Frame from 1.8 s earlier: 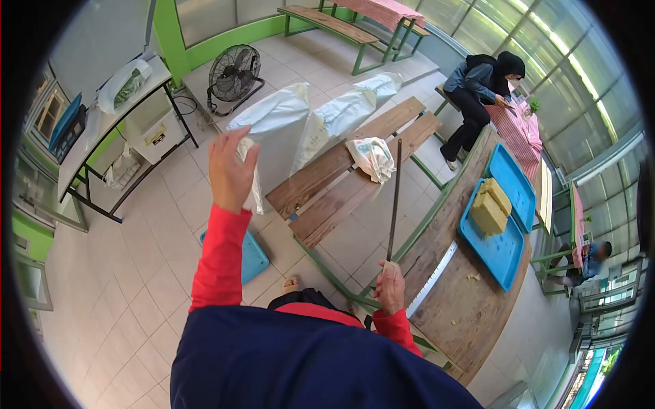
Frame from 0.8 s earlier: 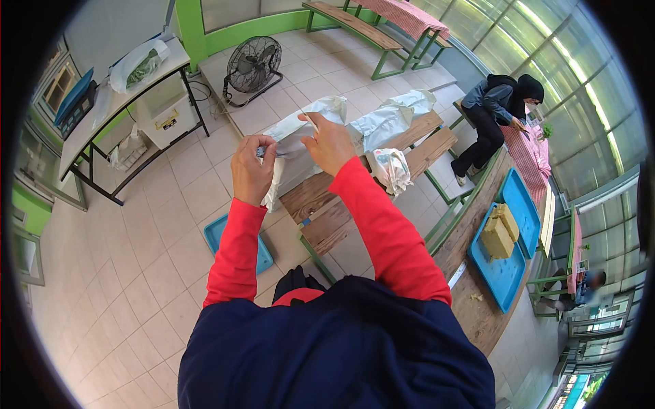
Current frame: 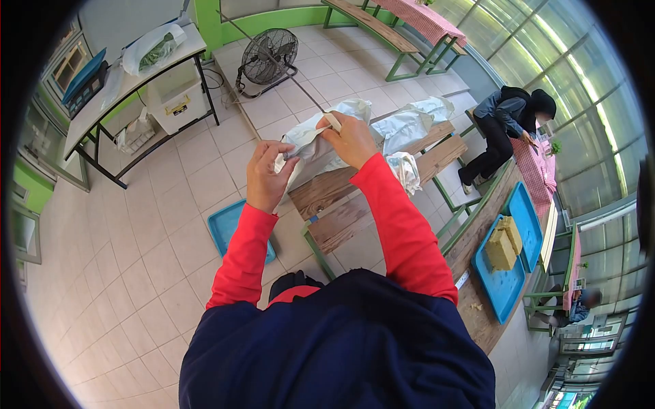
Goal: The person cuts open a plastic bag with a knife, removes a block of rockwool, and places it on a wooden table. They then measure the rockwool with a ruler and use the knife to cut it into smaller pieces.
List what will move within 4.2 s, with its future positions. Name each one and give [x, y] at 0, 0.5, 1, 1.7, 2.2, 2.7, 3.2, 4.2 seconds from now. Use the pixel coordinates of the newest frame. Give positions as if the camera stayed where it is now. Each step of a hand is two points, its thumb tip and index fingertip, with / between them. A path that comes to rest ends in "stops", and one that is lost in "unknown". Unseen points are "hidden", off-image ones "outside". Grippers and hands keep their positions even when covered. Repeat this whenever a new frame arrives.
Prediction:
long saw-blade knife with white handle: [285, 74] [305, 86] [322, 148] [318, 153] [306, 150] [302, 150] [323, 98] [310, 116]
white plastic bag of rockwool: [312, 145] [319, 137] [322, 137] [322, 138] [312, 137] [315, 139] [322, 151] [337, 130]
left hand: [294, 158]/[293, 153] [295, 136]/[290, 135] [302, 131]/[298, 131] [297, 132]/[294, 132] [284, 129]/[283, 132] [284, 133]/[283, 135] [298, 151]/[297, 151] [313, 146]/[307, 144]
right hand: [325, 131]/[324, 127] [332, 148]/[343, 138] [349, 219]/[358, 213] [348, 221]/[357, 213] [339, 218]/[349, 210] [334, 213]/[344, 205] [341, 154]/[342, 146] [320, 143]/[326, 145]

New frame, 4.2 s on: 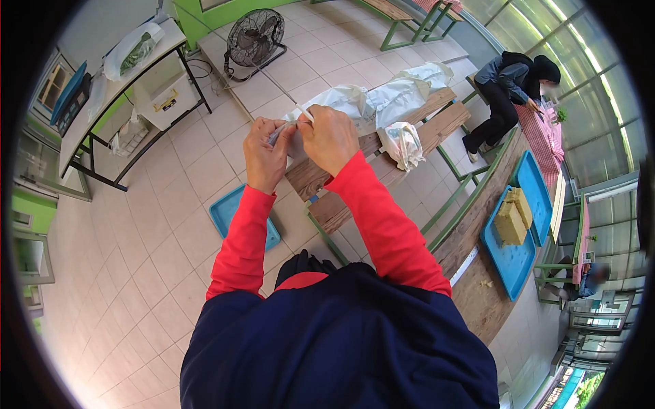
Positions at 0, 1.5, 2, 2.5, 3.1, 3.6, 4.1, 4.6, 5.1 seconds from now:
long saw-blade knife with white handle: [287, 95] [337, 176] [338, 176] [329, 171] [329, 144] [305, 143] [288, 122] [282, 120] [271, 72]
white plastic bag of rockwool: [325, 105] [305, 114] [307, 113] [302, 113] [310, 116] [311, 120] [311, 117] [310, 116] [301, 124]
left hand: [293, 127]/[288, 126] [269, 108]/[270, 107] [271, 107]/[271, 105] [265, 105]/[264, 107] [273, 111]/[273, 110] [278, 115]/[276, 114] [276, 116]/[276, 116] [272, 116]/[272, 118] [282, 123]/[280, 122]
right hand: [300, 124]/[309, 124] [385, 233]/[386, 241] [389, 233]/[390, 242] [378, 234]/[383, 236] [371, 224]/[374, 221] [342, 206]/[350, 205] [325, 177]/[331, 177] [320, 177]/[329, 177] [300, 115]/[303, 107]

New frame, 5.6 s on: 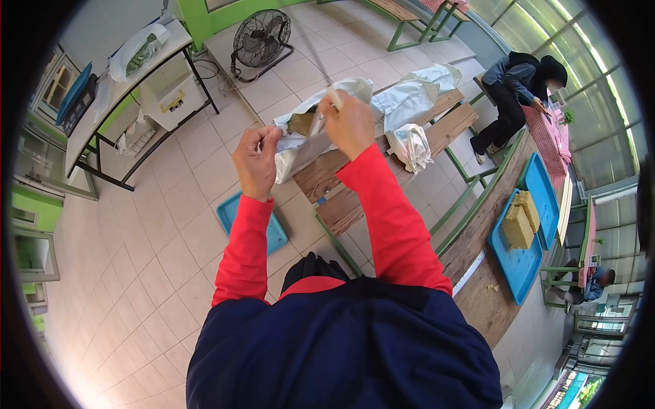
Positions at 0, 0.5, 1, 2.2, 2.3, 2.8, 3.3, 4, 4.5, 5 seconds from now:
long saw-blade knife with white handle: [322, 66] [318, 47] [296, 44] [333, 54] [341, 67] [362, 177] [356, 166] [354, 189] [348, 207] [350, 191]
white plastic bag of rockwool: [309, 131] [301, 128] [303, 123] [319, 120] [323, 118] [319, 116] [320, 120] [328, 120] [324, 123] [328, 119]
left hand: [279, 133]/[278, 135] [254, 137]/[257, 141] [293, 112]/[293, 103] [303, 112]/[305, 110] [302, 112]/[304, 107] [299, 107]/[300, 103] [295, 108]/[295, 105] [303, 111]/[304, 108] [304, 111]/[303, 106] [306, 105]/[304, 105]
right hand: [320, 107]/[324, 108] [319, 100]/[322, 100] [303, 108]/[308, 107] [325, 121]/[327, 124] [337, 134]/[333, 136] [414, 239]/[422, 230] [405, 220]/[425, 206] [389, 255]/[403, 255] [385, 274]/[398, 260] [388, 255]/[399, 232]

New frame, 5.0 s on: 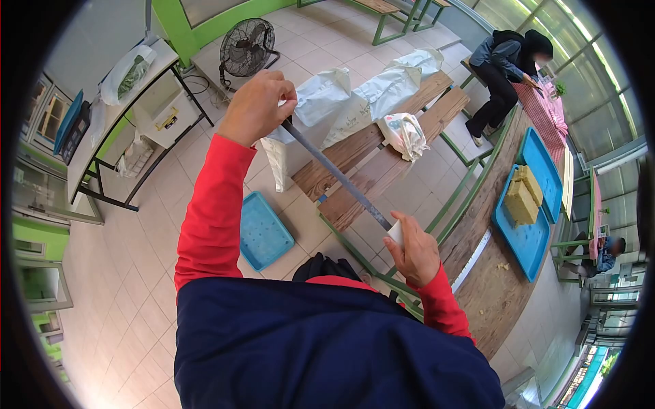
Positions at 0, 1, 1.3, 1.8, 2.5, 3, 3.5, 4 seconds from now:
long saw-blade knife with white handle: [343, 180] [328, 152] [316, 133] [313, 118] [349, 154] [350, 145] [338, 129] [352, 127]
white plastic bag of rockwool: [312, 112] [311, 112] [316, 111] [331, 111] [308, 105] [314, 102] [323, 104] [299, 98]
left hand: [290, 102]/[288, 102] [288, 105]/[283, 104] [294, 108]/[290, 106] [303, 110]/[301, 109] [284, 95]/[279, 94] [298, 104]/[293, 98] [300, 109]/[295, 109] [272, 95]/[269, 94]
right hand: [388, 239]/[396, 215] [366, 203]/[380, 176] [348, 173]/[364, 147] [341, 145]/[357, 123] [393, 201]/[406, 168] [392, 192]/[413, 158] [396, 161]/[408, 131] [419, 163]/[428, 131]

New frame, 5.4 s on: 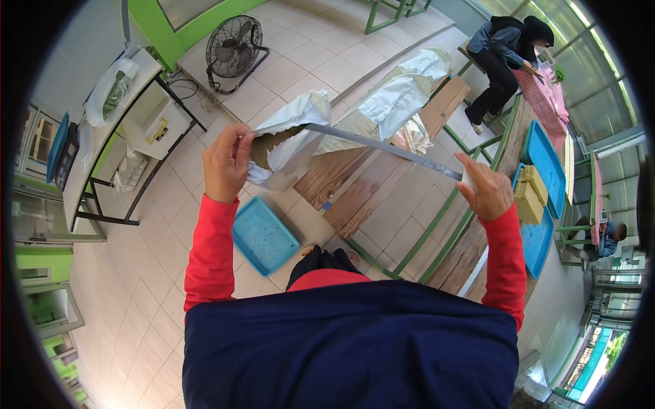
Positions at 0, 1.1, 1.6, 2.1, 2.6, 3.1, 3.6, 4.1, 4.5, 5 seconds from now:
long saw-blade knife with white handle: [387, 147] [382, 136] [383, 136] [373, 134] [405, 126] [378, 132] [397, 136] [397, 140] [378, 141] [419, 130]
white plastic bag of rockwool: [290, 141] [293, 124] [297, 126] [287, 132] [284, 135] [292, 133] [299, 138] [298, 143] [290, 146] [275, 145]
left hand: [249, 135]/[246, 135] [267, 122]/[267, 118] [269, 113]/[270, 111] [255, 118]/[258, 117] [243, 115]/[247, 116] [256, 119]/[258, 120] [263, 120]/[265, 121] [264, 126]/[269, 126] [254, 130]/[257, 130] [231, 126]/[235, 127]
right hand: [456, 184]/[461, 153] [442, 179]/[450, 146] [440, 181]/[448, 149] [438, 174]/[441, 146] [471, 184]/[470, 157] [435, 171]/[435, 143] [462, 173]/[463, 146] [457, 175]/[458, 147] [433, 161]/[432, 136] [481, 170]/[480, 147]

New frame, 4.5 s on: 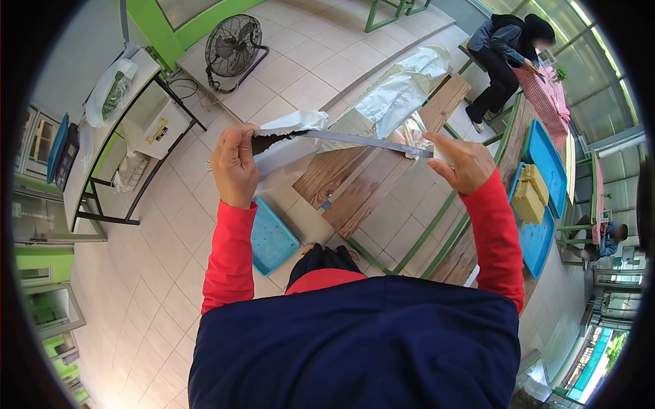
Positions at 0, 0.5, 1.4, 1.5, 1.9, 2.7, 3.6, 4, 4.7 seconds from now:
long saw-blade knife with white handle: [370, 141] [413, 129] [492, 277] [489, 277] [480, 277] stops
white plastic bag of rockwool: [285, 146] [269, 146] [295, 152] [291, 153] [281, 149] [241, 152] [270, 150] [271, 143] [237, 130]
left hand: [248, 131]/[252, 130] [225, 127]/[230, 128] [247, 115]/[249, 111] [246, 117]/[247, 111] [248, 124]/[247, 122] [197, 102]/[198, 103] [262, 101]/[261, 100] [249, 163]/[250, 130] [216, 166]/[216, 152]
right hand: [431, 161]/[430, 136] [480, 170]/[479, 146] [470, 305]/[479, 308] [473, 304]/[481, 306] [479, 257]/[492, 253] [280, 184]/[271, 181] [314, 114]/[314, 116] [317, 109]/[315, 114] [258, 156]/[247, 153]

